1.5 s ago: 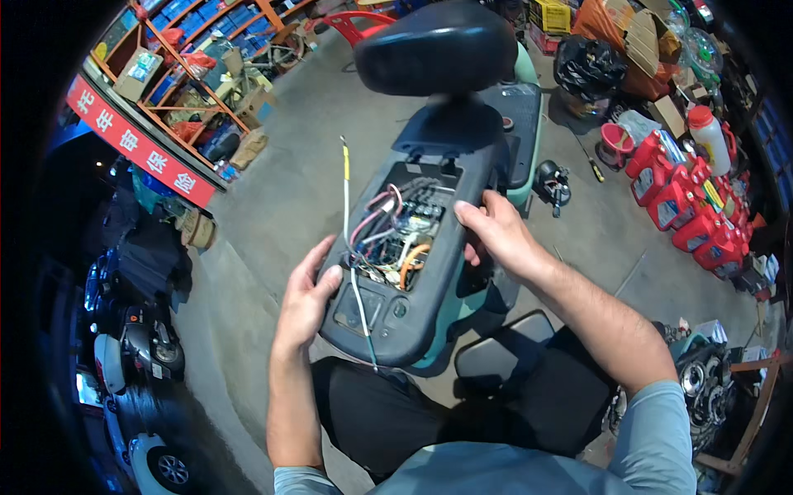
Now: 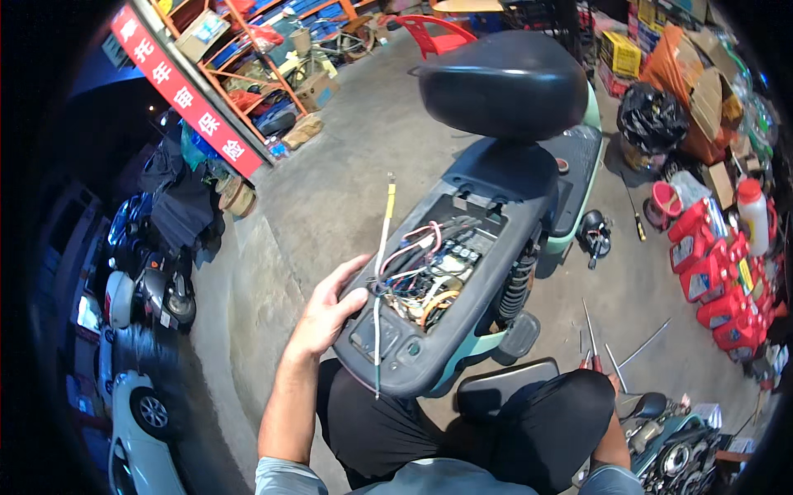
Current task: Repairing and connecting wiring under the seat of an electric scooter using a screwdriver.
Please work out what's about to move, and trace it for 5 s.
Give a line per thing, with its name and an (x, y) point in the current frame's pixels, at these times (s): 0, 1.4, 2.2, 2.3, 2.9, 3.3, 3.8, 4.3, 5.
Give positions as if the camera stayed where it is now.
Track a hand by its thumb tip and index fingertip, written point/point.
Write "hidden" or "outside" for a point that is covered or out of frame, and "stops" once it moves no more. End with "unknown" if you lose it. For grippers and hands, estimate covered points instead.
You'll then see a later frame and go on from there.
long screwdriver with maroon handle: (593, 348) (450, 101) (433, 111) (431, 110) (436, 109) (441, 110) (455, 106) (464, 106) (441, 114)
white wire with yellow sleeve and ring terminal: (384, 235) (384, 235) (384, 235) (384, 235) (384, 235) (384, 235) (399, 244) (390, 250) (374, 261)
left hand: (370, 295)/(369, 260) (377, 294)/(378, 260) (376, 293)/(378, 262) (376, 293)/(377, 260) (376, 293)/(377, 260) (377, 292)/(375, 261) (417, 277)/(413, 261) (409, 286)/(407, 276) (399, 289)/(396, 282)
right hand: (601, 377)/(610, 374) outside (414, 4)/outside (412, 5)/outside (418, 7)/outside (427, 8)/outside (443, 5)/outside (458, 5)/(453, 0) (417, 26)/(440, 2)

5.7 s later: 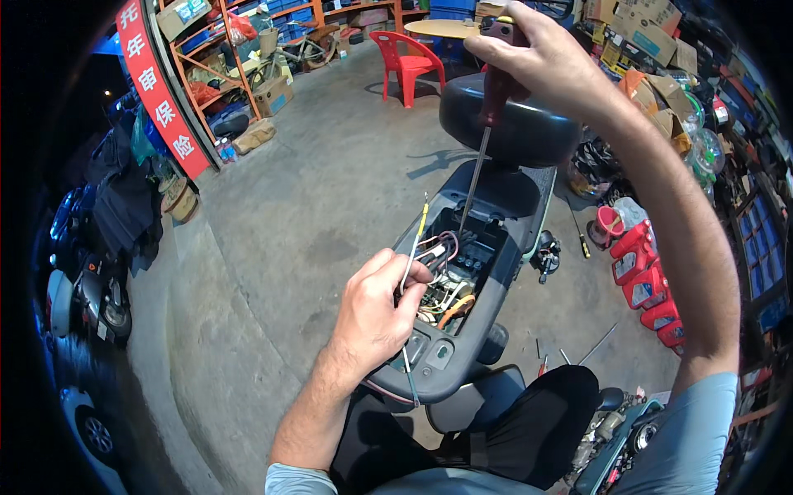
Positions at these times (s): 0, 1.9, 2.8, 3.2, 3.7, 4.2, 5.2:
long screwdriver with maroon handle: (489, 121) (483, 128) (486, 127) (490, 119) (683, 177) (557, 264) (549, 235)
white wire with yellow sleeve and ring terminal: hidden (427, 244) (432, 244) (431, 243) (411, 247) (346, 263) (351, 257)
right hand: (476, 45)/(490, 29) (494, 75)/(475, 58) (505, 86)/(518, 61) (505, 77)/(502, 53) (670, 199)/(672, 192) (530, 268)/(526, 258) (509, 256)/(505, 242)

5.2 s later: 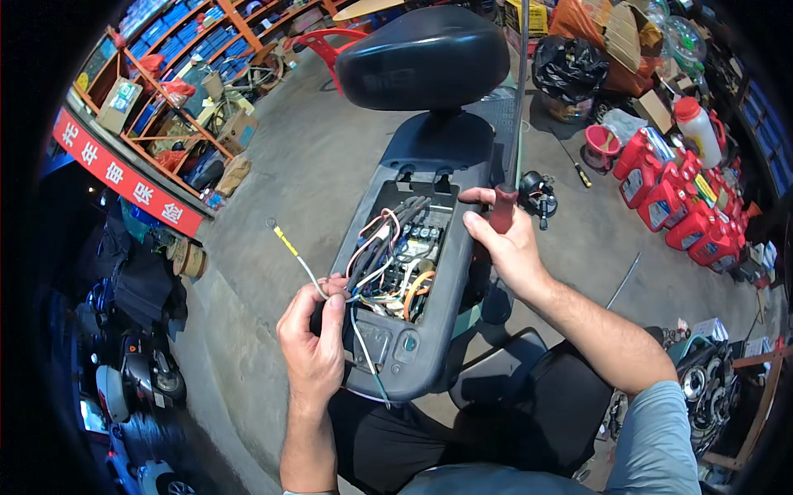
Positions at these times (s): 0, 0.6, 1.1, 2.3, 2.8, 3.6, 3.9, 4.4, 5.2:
long screwdriver with maroon handle: (508, 179) (529, 116) (555, 122) (473, 230) (503, 183) (548, 151) (534, 136) (527, 116) (524, 109)
white wire with yellow sleeve and ring terminal: (309, 270) (374, 185) (370, 193) (327, 261) (328, 244) (352, 244) (344, 217) (356, 238) (365, 264)
left hand: (334, 294)/(340, 294) (391, 213)/(388, 216) (387, 221)/(385, 224) (346, 291)/(347, 283) (338, 259)/(328, 249) (351, 255)/(350, 253) (352, 223)/(348, 208) (353, 246)/(349, 243) (367, 277)/(357, 275)
right hand: (467, 218)/(462, 203) (493, 152)/(487, 139) (496, 158)/(489, 149) (464, 214)/(464, 197) (477, 218)/(473, 188) (498, 208)/(497, 198) (500, 205)/(499, 199) (502, 204)/(503, 200) (506, 202)/(505, 197)

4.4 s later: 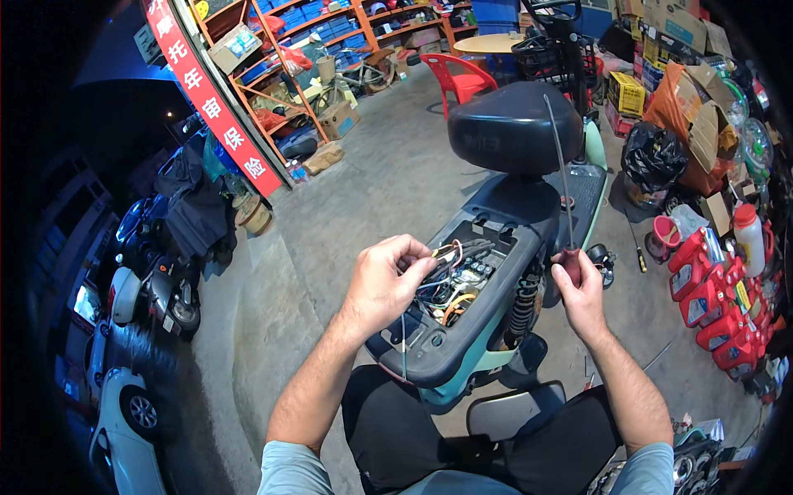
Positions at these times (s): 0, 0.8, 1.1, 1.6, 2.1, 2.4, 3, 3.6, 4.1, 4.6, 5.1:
long screwdriver with maroon handle: (567, 204) (567, 199) (570, 210) (646, 315) (612, 357) (603, 362) stops
white wire with yellow sleeve and ring terminal: (432, 255) (431, 279) (434, 278) (439, 277) (440, 282) (440, 280) (443, 285) (460, 277) (468, 269) (465, 272) (450, 269)
small metal screw: hidden hidden hidden hidden hidden hidden hidden (498, 254) (479, 257) hidden hidden
left hand: (428, 261)/(425, 257) (428, 290)/(421, 285) (445, 285)/(436, 281) (431, 281)/(426, 277) (430, 289)/(422, 285) (425, 287)/(420, 282) (436, 292)/(427, 289) (448, 281)/(440, 280) (456, 278)/(446, 276) (453, 279)/(444, 278) (439, 275)/(433, 271)
right hand: (555, 267)/(556, 264) (558, 266)/(559, 262) (562, 267)/(563, 263) (643, 322)/(643, 319) (607, 383)/(615, 378) (596, 354)/(600, 351) (577, 353)/(580, 350) (517, 254)/(519, 248) (484, 262)/(486, 254) (507, 249)/(507, 237) (602, 383)/(609, 387)

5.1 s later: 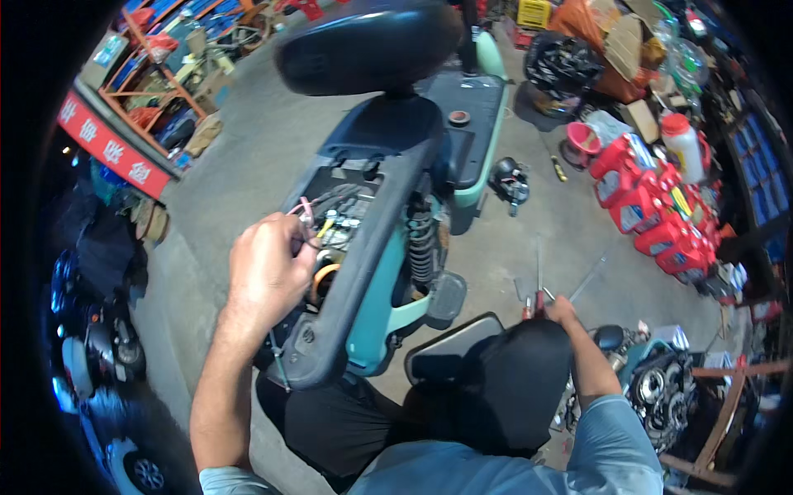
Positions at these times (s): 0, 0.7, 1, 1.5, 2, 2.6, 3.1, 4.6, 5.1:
long screwdriver with maroon handle: (540, 287) (575, 271) (678, 198) (377, 39) (351, 65) (346, 72) (347, 79) (335, 85) (336, 86)
white wire with yellow sleeve and ring terminal: (321, 233) (330, 239) (339, 233) (340, 227) stops
left hand: (309, 244)/(302, 241) (315, 246)/(311, 244) (323, 243)/(322, 240) (327, 237)/(322, 238) stops
right hand: (543, 302)/(552, 305) (590, 279)/(595, 279) (733, 161)/(737, 137) unknown

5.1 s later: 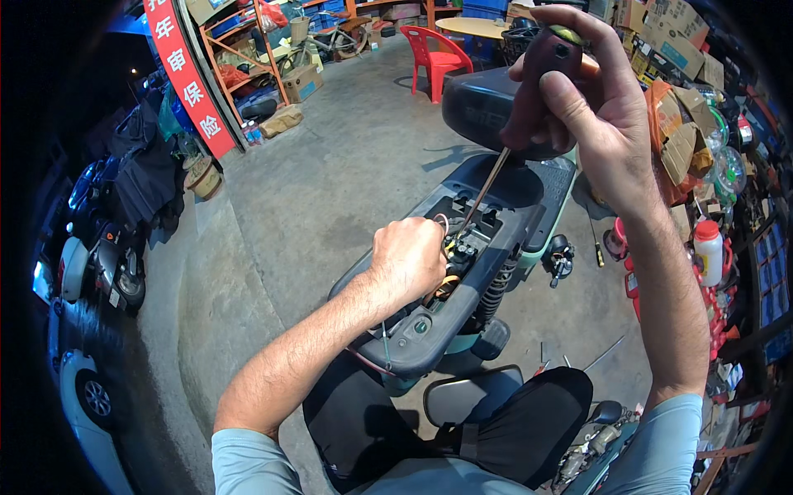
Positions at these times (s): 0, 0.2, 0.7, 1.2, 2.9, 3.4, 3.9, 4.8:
long screwdriver with maroon handle: (509, 144) (511, 146) (498, 138) (485, 122) (476, 121) (487, 124) (481, 124) (476, 127)
white wire with yellow sleeve and ring terminal: (447, 247) (448, 247) (444, 249) (441, 256) hidden (411, 261) hidden hidden
left hand: (432, 251)/(425, 251) (433, 252)/(427, 252) (429, 256)/(425, 252) (429, 258)/(426, 248) (412, 288)/(427, 269) (375, 254)/(402, 240) (405, 273)/(420, 259) (420, 281)/(429, 265)
right hand: (544, 79)/(546, 18) (544, 84)/(543, 23) (517, 61)/(504, 11) (489, 60)/(476, 36) (477, 48)/(457, 34) (466, 31)/(473, 33) (469, 50)/(467, 38) (466, 35)/(462, 37)

